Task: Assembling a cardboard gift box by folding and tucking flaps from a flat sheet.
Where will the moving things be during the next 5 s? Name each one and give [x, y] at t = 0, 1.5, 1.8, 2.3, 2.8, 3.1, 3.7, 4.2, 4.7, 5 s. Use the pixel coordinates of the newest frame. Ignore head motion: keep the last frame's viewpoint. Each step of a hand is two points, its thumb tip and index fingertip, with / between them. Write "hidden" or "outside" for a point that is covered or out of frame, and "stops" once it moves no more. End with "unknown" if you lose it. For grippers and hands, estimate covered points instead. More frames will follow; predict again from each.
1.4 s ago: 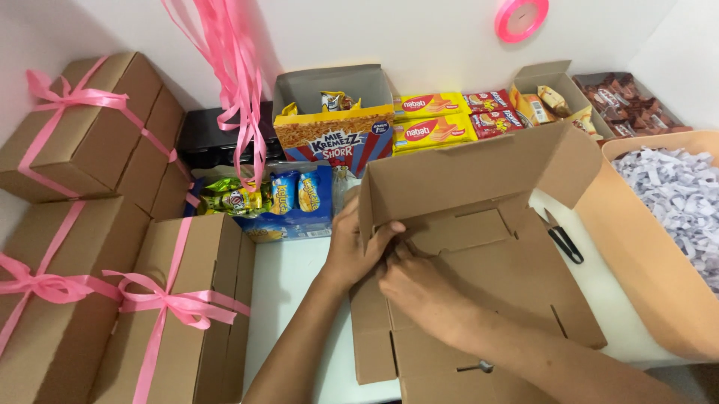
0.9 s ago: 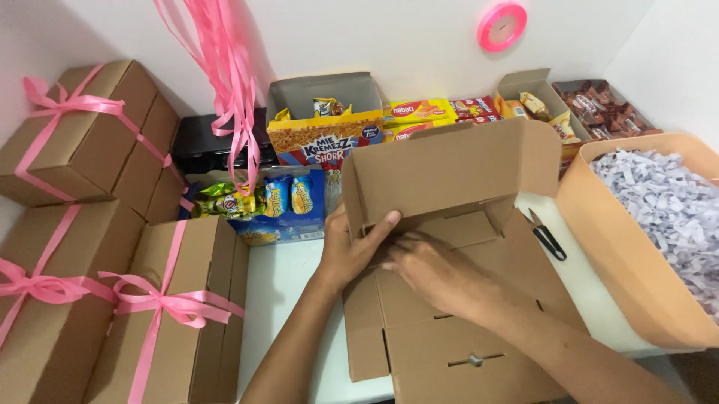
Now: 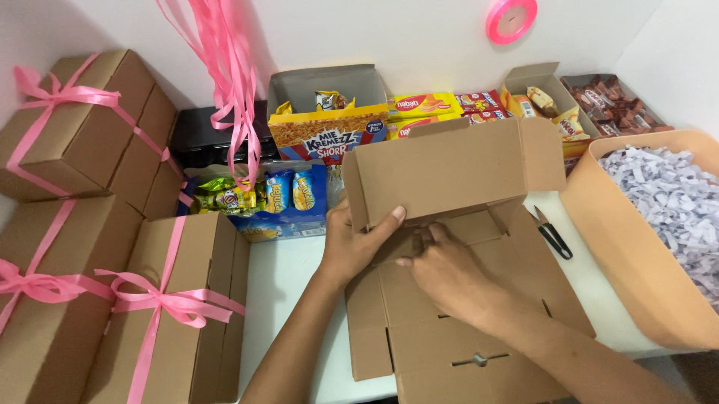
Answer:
left hand: [398, 213]/[390, 208] [401, 207]/[390, 196] stops
right hand: [402, 259]/[421, 245] [507, 235]/[524, 232] [494, 232]/[502, 233] [435, 253]/[449, 258] [438, 269]/[436, 274] [438, 262]/[446, 274] [449, 248]/[460, 279] [378, 271]/[389, 283] [432, 252]/[447, 238] [385, 267]/[398, 274]

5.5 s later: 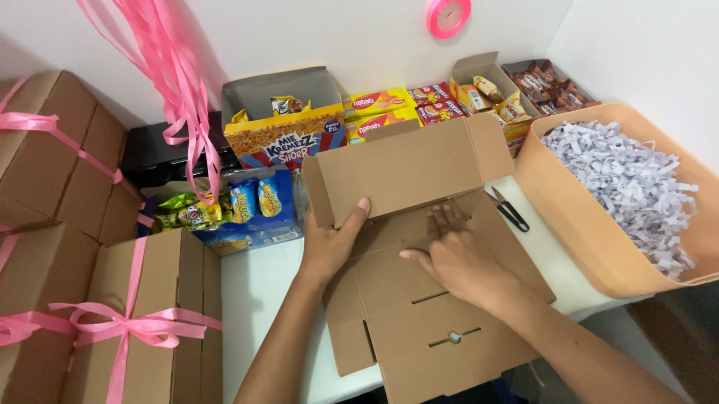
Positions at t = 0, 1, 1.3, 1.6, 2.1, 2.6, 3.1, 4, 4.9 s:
left hand: [369, 196]/[350, 191] [367, 199]/[355, 188] [367, 199]/[354, 189] [364, 194]/[352, 187] [364, 199]/[353, 188] [368, 197]/[354, 186] [370, 198]/[352, 187] [370, 197]/[352, 186] [347, 190]/[341, 175]
right hand: [403, 247]/[431, 218] [379, 245]/[407, 249] [373, 245]/[404, 260] [401, 249]/[432, 267] [368, 253]/[399, 274] [360, 255]/[392, 276] [394, 249]/[429, 272] [341, 276]/[363, 277] [486, 189]/[509, 156]

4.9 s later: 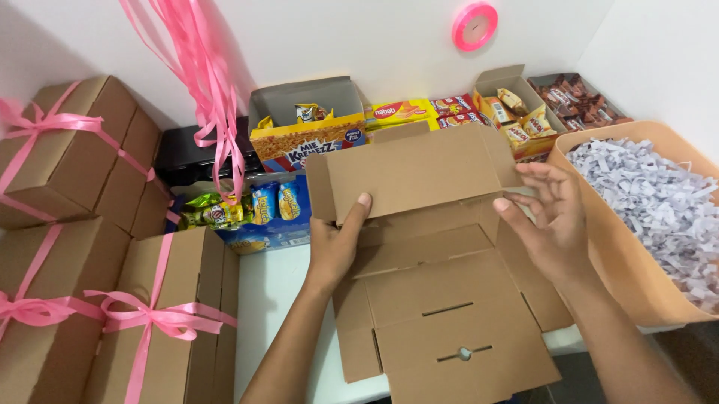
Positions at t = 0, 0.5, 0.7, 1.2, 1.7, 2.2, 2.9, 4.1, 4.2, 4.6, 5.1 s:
left hand: [363, 198]/[359, 183] [361, 177]/[361, 198] [358, 177]/[337, 179] [318, 191]/[327, 170] [345, 195]/[349, 181] [346, 194]/[355, 181] [362, 214]/[354, 191] [349, 200]/[344, 172] [348, 198]/[341, 167] [357, 201]/[350, 193] [348, 192]/[336, 187]
right hand: [504, 203]/[530, 171] [460, 187]/[464, 179] [451, 188]/[455, 166] [446, 195]/[467, 174] [454, 179]/[463, 165] [458, 180]/[455, 189] [436, 194]/[451, 177] [454, 181]/[464, 163] [454, 182]/[454, 174] [458, 184]/[469, 182] [439, 161]/[446, 159]

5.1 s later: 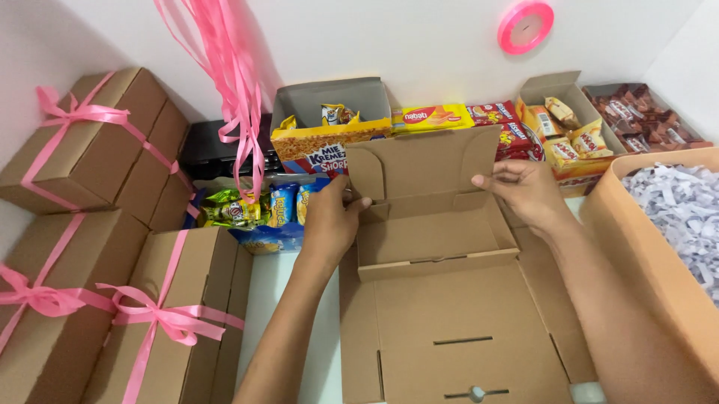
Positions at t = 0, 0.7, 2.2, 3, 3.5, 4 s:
left hand: [369, 201]/[357, 194] [364, 204]/[351, 185] [354, 203]/[348, 179] [358, 215]/[350, 193] [361, 207]/[352, 195] [371, 200]/[345, 172]
right hand: [471, 176]/[479, 174] [468, 201]/[486, 173] [479, 182]/[498, 177] [466, 204]/[494, 177] [467, 212]/[490, 173] [467, 227]/[475, 173]

